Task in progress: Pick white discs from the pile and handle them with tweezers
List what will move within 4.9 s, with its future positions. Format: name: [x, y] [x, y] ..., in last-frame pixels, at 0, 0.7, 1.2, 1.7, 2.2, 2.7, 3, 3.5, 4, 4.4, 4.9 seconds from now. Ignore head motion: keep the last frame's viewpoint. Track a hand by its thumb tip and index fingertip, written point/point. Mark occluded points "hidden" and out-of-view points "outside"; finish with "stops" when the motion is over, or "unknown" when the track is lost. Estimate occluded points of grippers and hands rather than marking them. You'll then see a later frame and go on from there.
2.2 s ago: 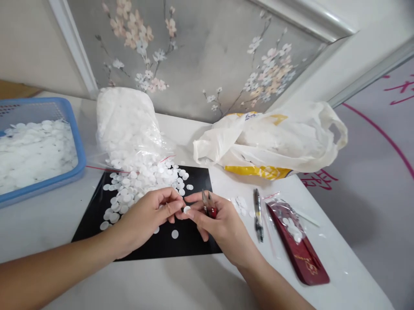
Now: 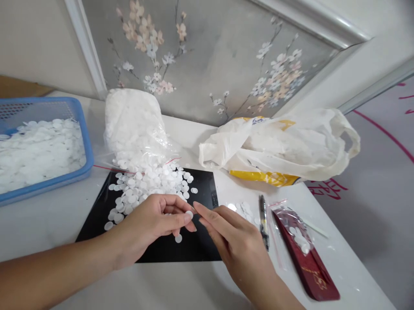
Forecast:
red-handled metal snips: [199, 216] [232, 206] [221, 208] [211, 205] [217, 207] [217, 212] [215, 220] [222, 205] [220, 203] [214, 202] [200, 203]
small white disc: [189, 215] [188, 214] [157, 195] hidden hidden hidden hidden hidden hidden hidden hidden
left hand: [195, 214]/[195, 219] [192, 214]/[199, 209] [170, 185]/[173, 182] [183, 198]/[184, 200] [194, 210]/[193, 212] [193, 207]/[189, 212] [193, 210]/[192, 216] [190, 205]/[194, 206] [185, 193]/[193, 207] [177, 196]/[179, 198] [179, 190]/[178, 202]
right hand: [208, 219]/[193, 204] [216, 207]/[224, 220] [213, 203]/[211, 211] [191, 207]/[193, 213] [199, 207]/[197, 217] [192, 213]/[193, 221] [191, 215]/[193, 225] [199, 205]/[202, 216] [200, 204]/[205, 218] [201, 204]/[196, 198] [188, 201]/[192, 205]

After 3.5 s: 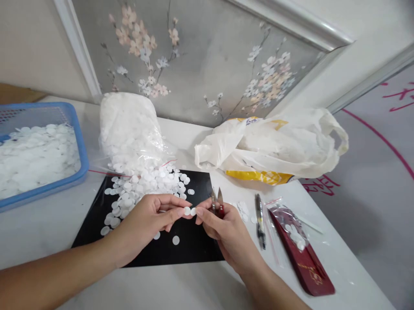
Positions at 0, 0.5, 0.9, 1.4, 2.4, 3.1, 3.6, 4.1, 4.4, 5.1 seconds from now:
red-handled metal snips: [217, 206] [216, 204] [210, 203] [196, 204] [205, 200] [187, 203] [196, 198] [201, 196] stops
left hand: [187, 207]/[190, 208] [181, 196]/[189, 210] [174, 199]/[175, 201] [175, 192]/[174, 204] [183, 202]/[186, 208] [157, 180]/[165, 184] [178, 200]/[177, 204] [180, 204]/[174, 210] [177, 201]/[171, 206] [179, 201]/[173, 200]
right hand: [195, 207]/[198, 218] [196, 206]/[202, 220] [197, 206]/[193, 200] [185, 204]/[189, 207] [186, 205]/[189, 215] [178, 206]/[178, 204] [177, 206]/[184, 208] [181, 198]/[184, 206] [185, 197]/[191, 209] [183, 199]/[183, 201]

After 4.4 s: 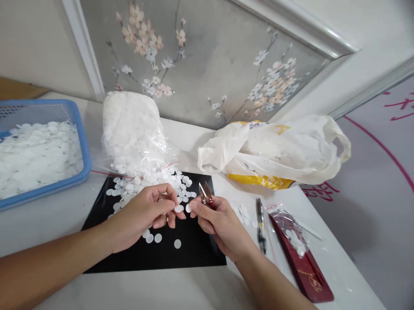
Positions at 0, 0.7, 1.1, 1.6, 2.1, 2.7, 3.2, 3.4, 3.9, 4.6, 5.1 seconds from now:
red-handled metal snips: [206, 197] [205, 199] [193, 206] [207, 199] [210, 195] [213, 195] [233, 231] [201, 250] [184, 234] [173, 223] [164, 240]
small white disc: hidden hidden hidden [185, 213] [193, 210] hidden hidden hidden hidden hidden hidden
left hand: [181, 204]/[175, 209] [182, 204]/[176, 202] [167, 181]/[164, 197] [186, 209]/[182, 217] [181, 209]/[173, 214] [192, 212]/[188, 205] [31, 142]/[33, 148] [27, 138]/[41, 143] [144, 236]/[144, 249] [165, 253]/[172, 219] [136, 210]/[143, 215]
right hand: [189, 200]/[194, 213] [187, 202]/[186, 204] [183, 210]/[186, 211] [184, 207]/[191, 214] [192, 200]/[200, 210] [197, 195]/[196, 208] [222, 226]/[214, 226] [185, 248]/[175, 247] [170, 242]/[164, 239] [145, 231]/[151, 244] [152, 241]/[148, 243]

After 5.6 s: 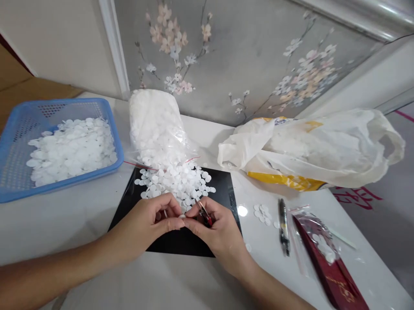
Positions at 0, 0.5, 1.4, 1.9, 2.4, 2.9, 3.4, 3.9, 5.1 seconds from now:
red-handled metal snips: [205, 214] [210, 208] [211, 210] [195, 214] [202, 212] [210, 203] [207, 203] stops
small white disc: hidden hidden hidden hidden [182, 219] [175, 217] [170, 216] [170, 219] hidden
left hand: [184, 218]/[179, 223] [181, 216]/[183, 215] [182, 204]/[184, 208] [168, 189]/[152, 213] [183, 218]/[177, 224] [179, 214]/[168, 217] [175, 209]/[178, 210] [178, 198]/[186, 211] [183, 210]/[175, 219]
right hand: [182, 219]/[191, 220] [186, 210]/[188, 214] [186, 210]/[191, 213] [185, 214]/[183, 215] [181, 219]/[189, 221] [189, 208]/[195, 216] [187, 209]/[194, 217] [187, 210]/[191, 214] [185, 209]/[190, 216]

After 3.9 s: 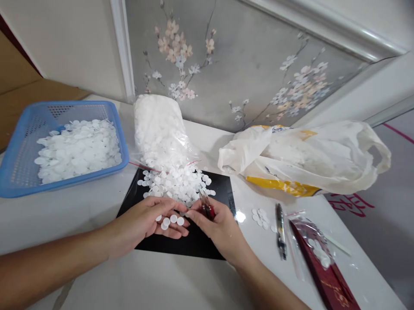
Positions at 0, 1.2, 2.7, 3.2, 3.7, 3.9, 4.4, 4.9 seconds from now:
red-handled metal snips: [207, 207] [207, 207] [219, 193] [211, 203] [190, 209] [209, 214] hidden hidden
left hand: [181, 199]/[189, 212] [186, 209]/[178, 219] [141, 156]/[145, 155] [93, 136]/[89, 144] [172, 222]/[178, 186] [178, 239]/[186, 195] [183, 266]/[197, 212] [187, 287]/[212, 227]
right hand: [190, 210]/[193, 215] [188, 209]/[192, 216] [212, 191]/[205, 203] [205, 197]/[194, 197] [181, 209]/[170, 198] [196, 217]/[190, 205] [213, 228]/[203, 228] [256, 230]/[239, 220]

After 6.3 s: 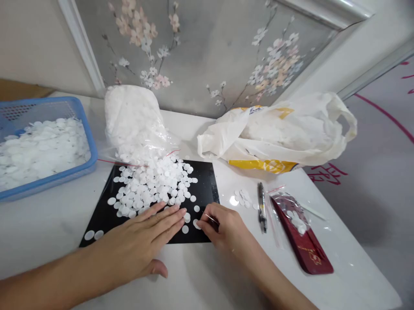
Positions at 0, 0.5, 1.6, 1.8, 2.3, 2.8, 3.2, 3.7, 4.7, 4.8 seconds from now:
red-handled metal snips: [212, 221] [218, 222] [216, 208] [221, 205] [224, 190] [212, 196] [212, 197] [212, 197] [241, 191] [247, 196]
small white disc: [197, 224] [208, 227] [192, 210] [196, 211] [208, 192] [207, 194] [209, 195] [209, 195] [209, 196] [209, 198]
pile of white discs: [151, 187] [157, 184] [159, 177] stops
left hand: [168, 271]/[189, 223] [165, 257]/[181, 226] [186, 219]/[186, 217] [195, 215]/[190, 220] [216, 190]/[210, 185] [212, 191]/[211, 195] [214, 192]/[212, 197] [216, 193]/[213, 198] stops
right hand: [202, 220]/[205, 228] [215, 226]/[212, 231] [194, 210]/[197, 217] [196, 209]/[200, 217] [231, 191]/[217, 180] [221, 203]/[209, 186] [221, 205]/[209, 187] [222, 205]/[209, 187] [238, 192]/[235, 176] [237, 190]/[238, 188]

